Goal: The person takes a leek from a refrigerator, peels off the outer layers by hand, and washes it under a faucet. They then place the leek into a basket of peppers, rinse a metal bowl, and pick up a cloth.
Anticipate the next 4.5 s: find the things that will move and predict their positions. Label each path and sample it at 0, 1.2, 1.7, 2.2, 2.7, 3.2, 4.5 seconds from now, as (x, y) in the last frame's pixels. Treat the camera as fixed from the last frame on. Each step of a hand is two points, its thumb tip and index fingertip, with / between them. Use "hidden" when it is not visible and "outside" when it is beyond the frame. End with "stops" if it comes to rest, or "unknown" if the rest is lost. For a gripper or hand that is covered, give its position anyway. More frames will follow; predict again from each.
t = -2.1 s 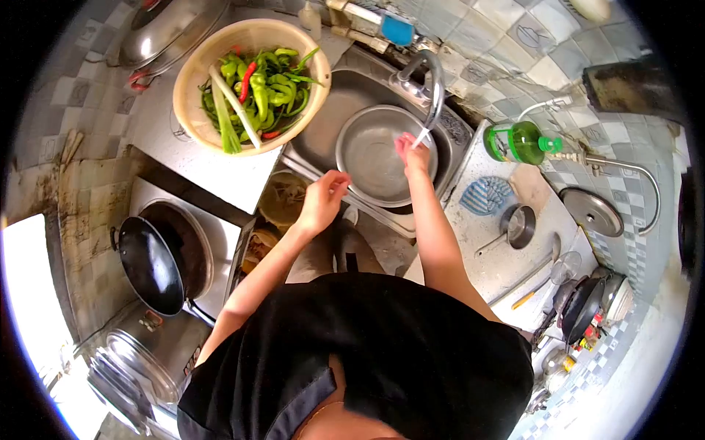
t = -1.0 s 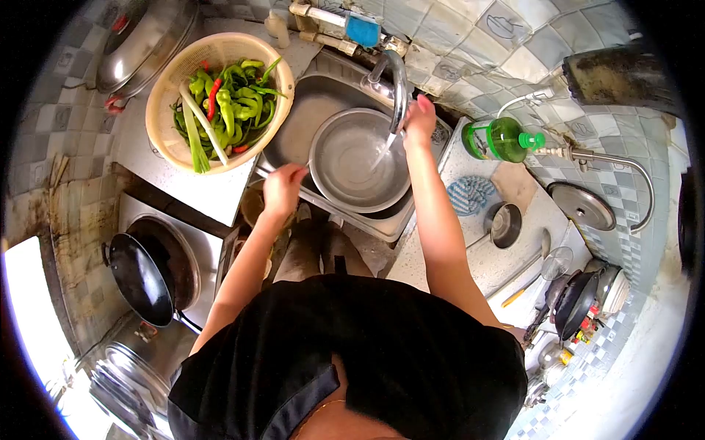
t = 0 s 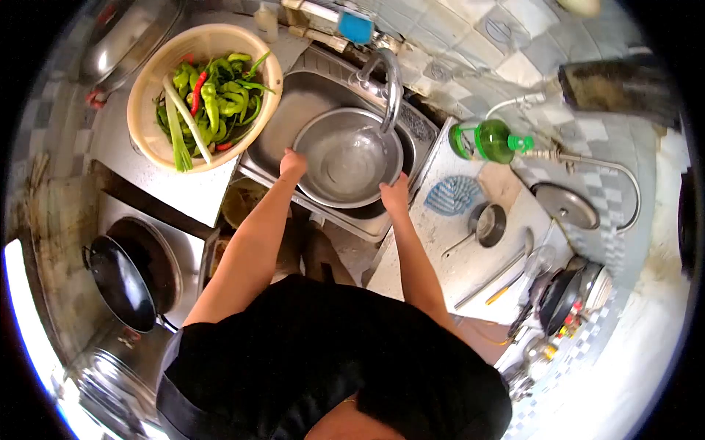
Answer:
stainless steel bowl: (347, 157) (367, 222) (333, 220) (261, 240) (298, 238) (259, 278) (283, 397)
left hand: (301, 148)/(291, 146) (329, 209)/(311, 213) (282, 241)/(280, 238) (250, 289)/(247, 282) (264, 279)/(258, 270) (246, 322)/(242, 317) (310, 394)/(311, 392)
right hand: (381, 179)/(394, 169) (413, 214)/(433, 191) (390, 204)/(398, 177) (303, 186)/(300, 163) (361, 212)/(363, 210) (320, 241)/(323, 236) (239, 360)/(235, 359)

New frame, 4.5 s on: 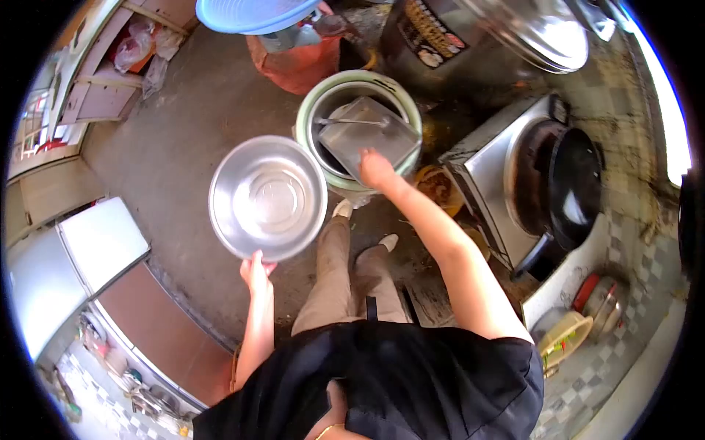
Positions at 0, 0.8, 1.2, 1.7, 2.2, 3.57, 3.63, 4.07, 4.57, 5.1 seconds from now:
stainless steel bowl: (268, 198) (315, 142) (348, 122) stops
small metal ladle: (358, 122) (451, 136) (379, 138) (355, 116) stops
left hand: (258, 248)/(258, 245) (294, 184)/(297, 186) (328, 153)/(331, 158) (294, 220)/(297, 223) outside/(566, 427) (405, 271)/(402, 260) (404, 266)/(402, 255) (413, 281)/(411, 270) (292, 322)/(275, 316) (234, 309)/(230, 300)
right hand: (364, 161)/(365, 150) (442, 140)/(443, 134) (371, 143)/(372, 140) (380, 204)/(380, 186) outside/(546, 439) (541, 356)/(539, 354) (541, 358)/(539, 356) (537, 353)/(536, 351) (514, 338)/(513, 335) (483, 266)/(477, 268)

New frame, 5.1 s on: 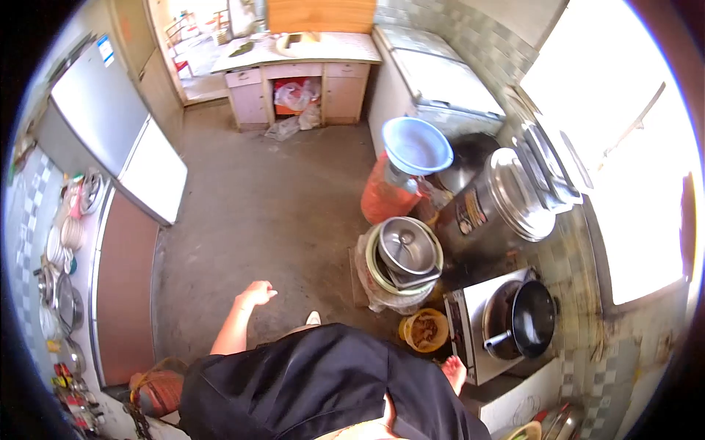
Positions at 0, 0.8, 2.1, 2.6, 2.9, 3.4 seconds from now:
olive green cloth: (241, 48) (241, 48) (241, 48) (241, 49) (238, 50) (244, 75)
left hand: (276, 291)/(271, 287) (210, 196)/(210, 196) (180, 93)/(178, 94) (188, 75)/(187, 75) (230, 56)/(237, 55) (249, 82)/(252, 86)
right hand: (457, 355)/(454, 355) (311, 162)/(307, 155) (233, 66)/(236, 65) (240, 58)/(243, 59) (255, 47)/(250, 51) (252, 91)/(261, 94)

